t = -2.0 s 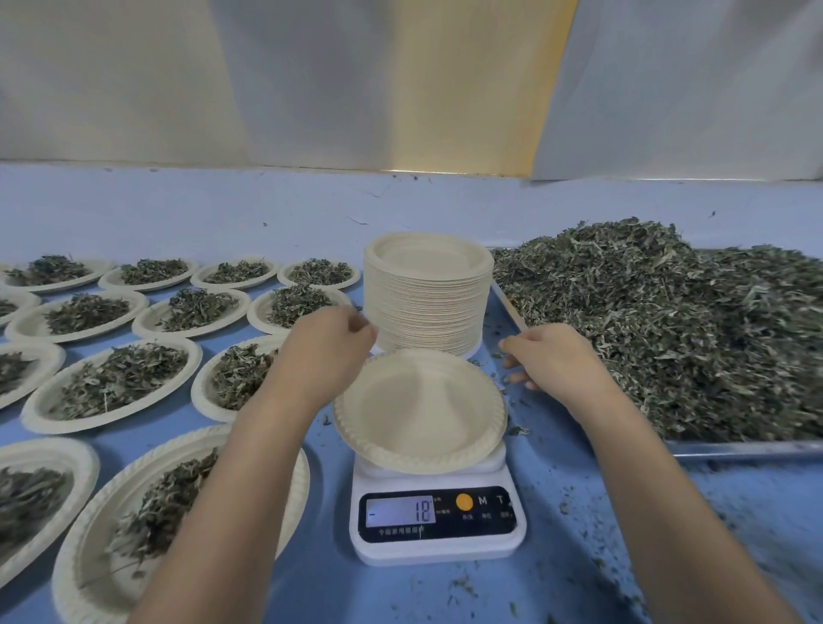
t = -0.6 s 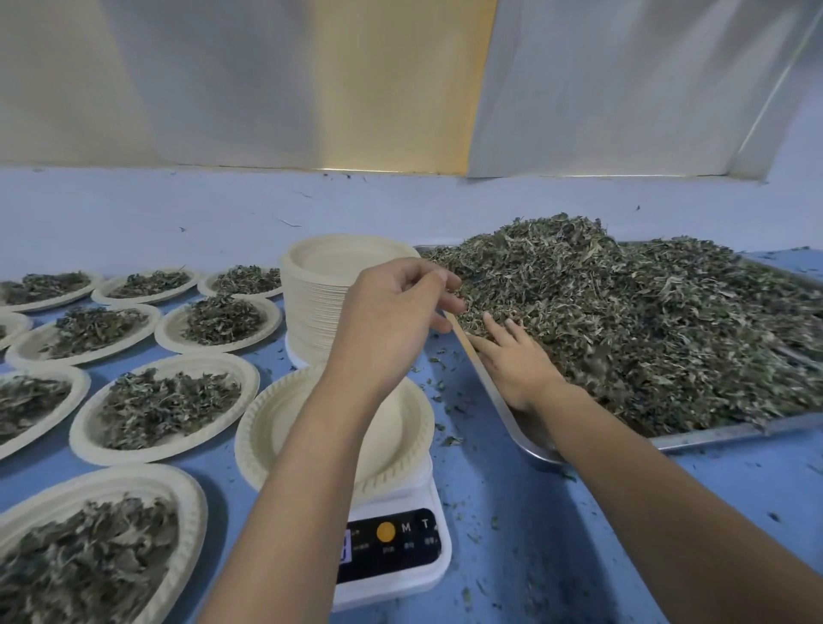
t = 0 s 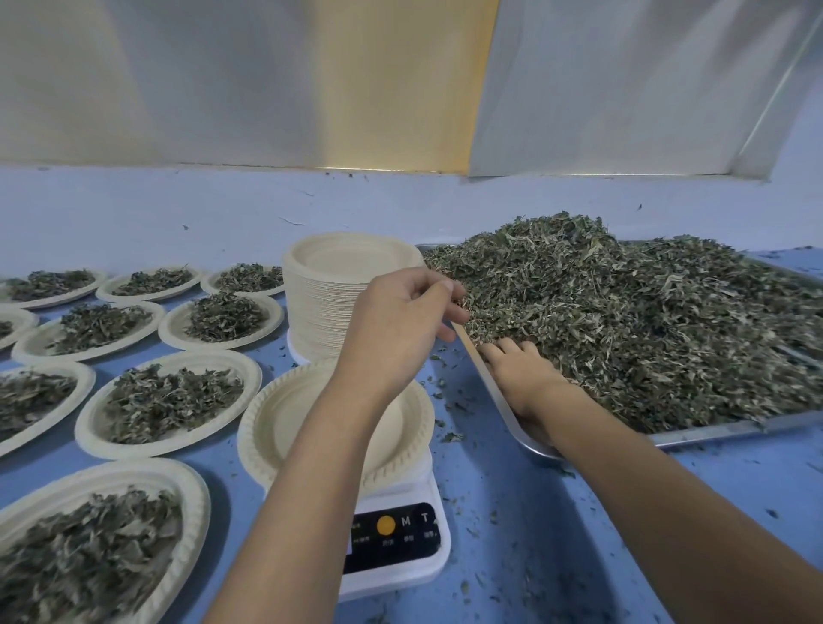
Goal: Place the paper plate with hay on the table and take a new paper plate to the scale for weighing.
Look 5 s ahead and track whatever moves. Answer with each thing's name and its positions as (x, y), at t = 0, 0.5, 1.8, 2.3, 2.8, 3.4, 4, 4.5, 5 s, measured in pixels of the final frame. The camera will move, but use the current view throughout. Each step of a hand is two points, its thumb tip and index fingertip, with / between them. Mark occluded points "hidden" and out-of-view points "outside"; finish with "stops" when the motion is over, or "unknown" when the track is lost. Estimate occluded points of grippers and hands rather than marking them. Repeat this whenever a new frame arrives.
handful of dried hay: hidden (504, 352) (328, 369) (332, 363) (323, 370) (325, 403) (320, 401) (333, 406) (338, 407)
left hand: (440, 280)/(467, 294) (449, 294)/(474, 309) (299, 288)/(328, 302) (306, 309)/(331, 319) (274, 326)/(291, 305) (265, 315)/(271, 292) (269, 304)/(282, 280) (305, 315)/(321, 295) (315, 322)/(324, 298)
right hand: (486, 365)/(483, 351) (499, 343)/(500, 342) (303, 334)/(301, 330) (299, 362)/(307, 315) (308, 361)/(321, 331) (321, 337)/(325, 355) (336, 324)/(319, 313) (315, 317)/(314, 319) (334, 337)/(326, 326)

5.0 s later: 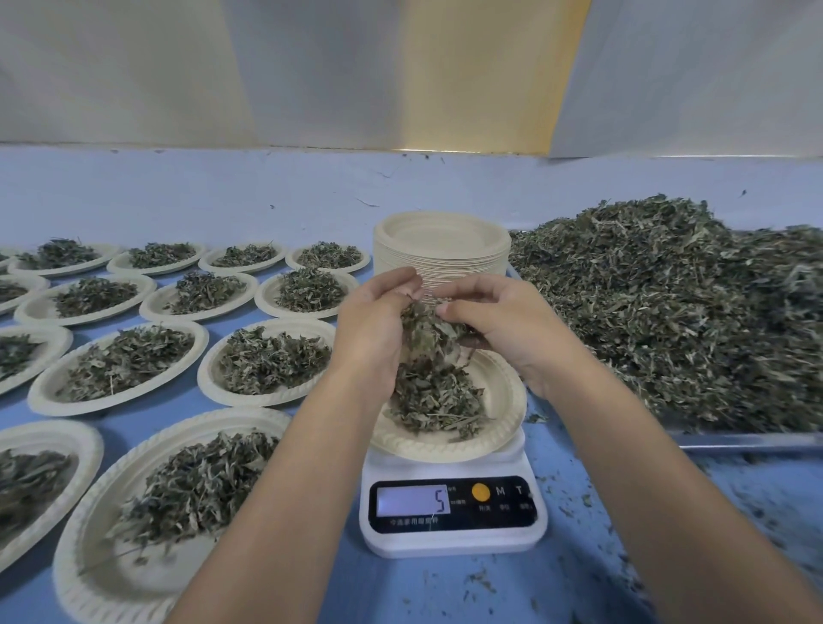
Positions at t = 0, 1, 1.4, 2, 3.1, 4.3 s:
beige paper plate: (440, 400) (440, 400) (440, 400) (440, 400) (397, 357) outside
handful of dried hay: (435, 376) (436, 386) (436, 386) (436, 386) (395, 347) outside
left hand: (411, 294)/(421, 271) (421, 300)/(433, 246) (413, 280)/(426, 258) (359, 293)/(375, 273) (324, 312)/(327, 293) outside
right hand: (433, 309)/(429, 297) (438, 315)/(428, 293) (458, 295)/(441, 283) (515, 306)/(483, 307) (458, 283)/(433, 275) (30, 274)/(24, 272)

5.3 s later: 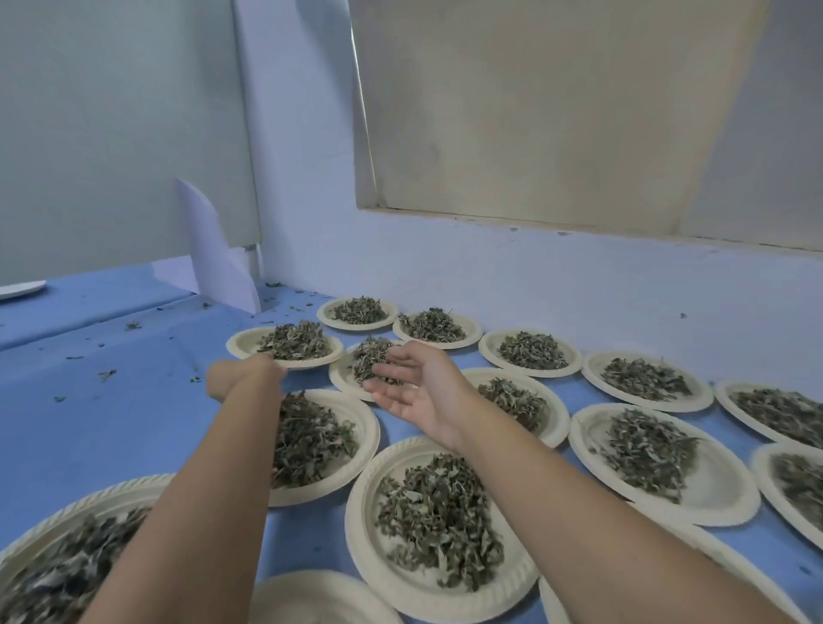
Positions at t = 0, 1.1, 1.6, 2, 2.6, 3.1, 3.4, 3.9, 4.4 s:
left hand: (267, 354)/(255, 372) (324, 342)/(332, 337) (733, 417)/(789, 414) outside unknown
right hand: (387, 353)/(381, 356) (462, 350)/(456, 347) outside outside unknown

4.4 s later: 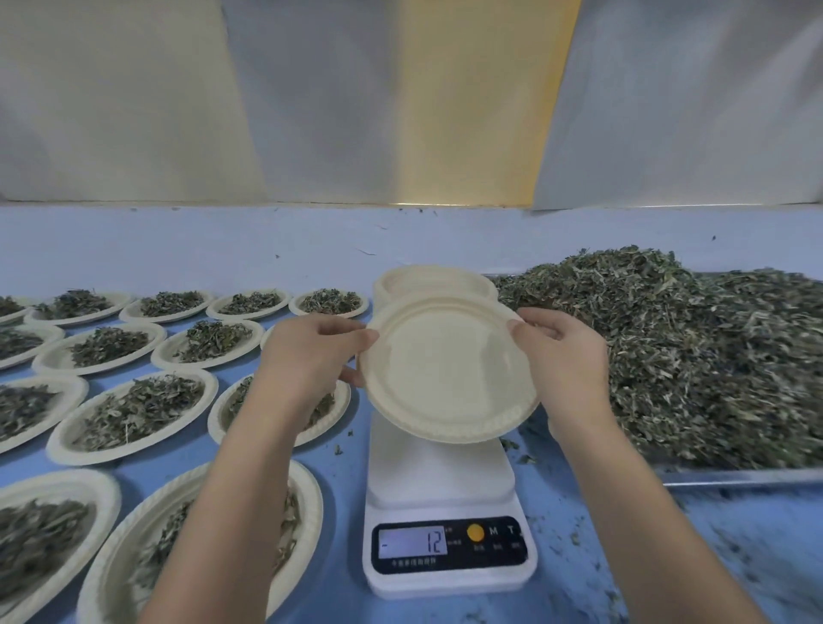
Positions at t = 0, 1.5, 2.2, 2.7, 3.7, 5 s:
beige paper plate: (449, 367) (432, 441) stops
handful of dried hay: hidden hidden hidden hidden (588, 370) (416, 385)
left hand: (371, 333)/(372, 330) (409, 347)/(422, 354) (541, 328)/(572, 339) (536, 324)/(563, 336) (532, 334)/(557, 343) (397, 324)/(421, 342)
right hand: (513, 321)/(512, 308) (530, 367)/(524, 380) (591, 370)/(616, 339) (567, 358)/(567, 337) (594, 346)/(589, 350) (397, 360)/(391, 349)

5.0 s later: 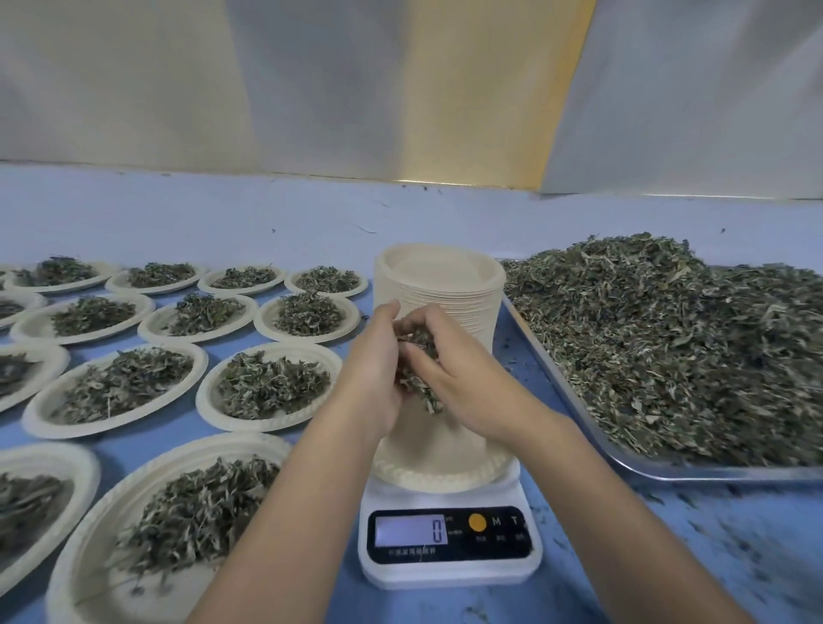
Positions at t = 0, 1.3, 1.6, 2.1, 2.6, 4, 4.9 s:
handful of dried hay: (419, 367) (429, 405) (430, 405) (431, 405) (436, 411) (443, 412) (443, 412)
left hand: (400, 302)/(425, 322) (372, 326)/(383, 307) (376, 320)/(389, 301) (384, 320)/(395, 302) (406, 317)/(427, 299) (402, 314)/(419, 303) (419, 298)/(448, 315)
right hand: (400, 340)/(394, 327) (428, 330)/(433, 312) (443, 332)/(427, 322) (414, 324)/(401, 326) (410, 340)/(410, 319) (417, 334)/(415, 318) (414, 356)/(406, 341)

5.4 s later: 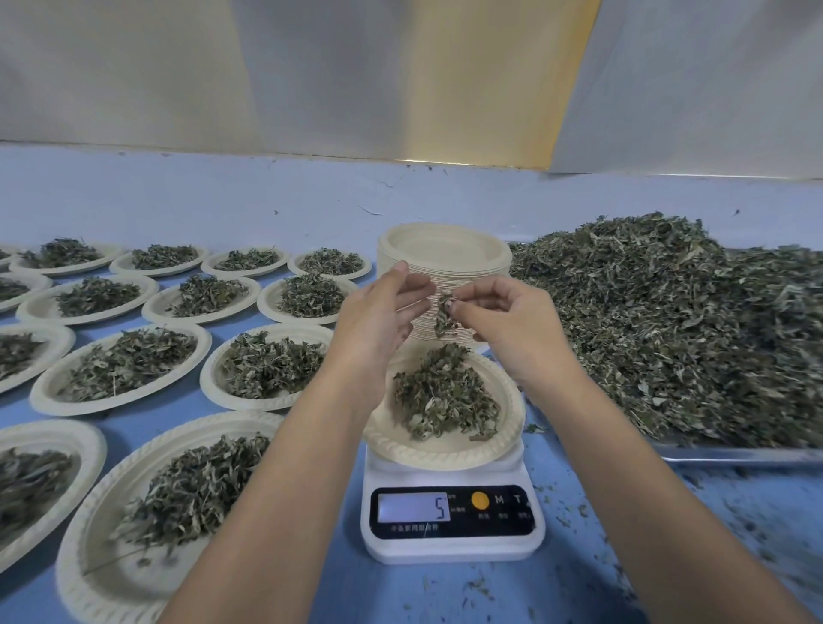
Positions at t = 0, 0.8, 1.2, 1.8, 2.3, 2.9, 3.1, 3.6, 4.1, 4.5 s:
small tuft of dried hay: hidden hidden hidden hidden (570, 362) (539, 275) (468, 280) (424, 330) (406, 375) hidden
left hand: (404, 265)/(432, 278) (428, 266)/(458, 276) (527, 281)/(561, 288) (540, 295)/(572, 295) (539, 303)/(569, 299) (487, 283)/(512, 284) (430, 264)/(458, 269) (416, 284)/(439, 283) (381, 278)/(406, 275) (384, 277)/(410, 272)
right hand: (445, 304)/(451, 296) (489, 289)/(482, 297) (590, 338)/(592, 332) (571, 366)/(553, 329) (587, 363)/(570, 367) (539, 265)/(536, 246) (467, 268)/(453, 249) (424, 321)/(402, 293) (400, 373)/(382, 357) (420, 320)/(400, 316)

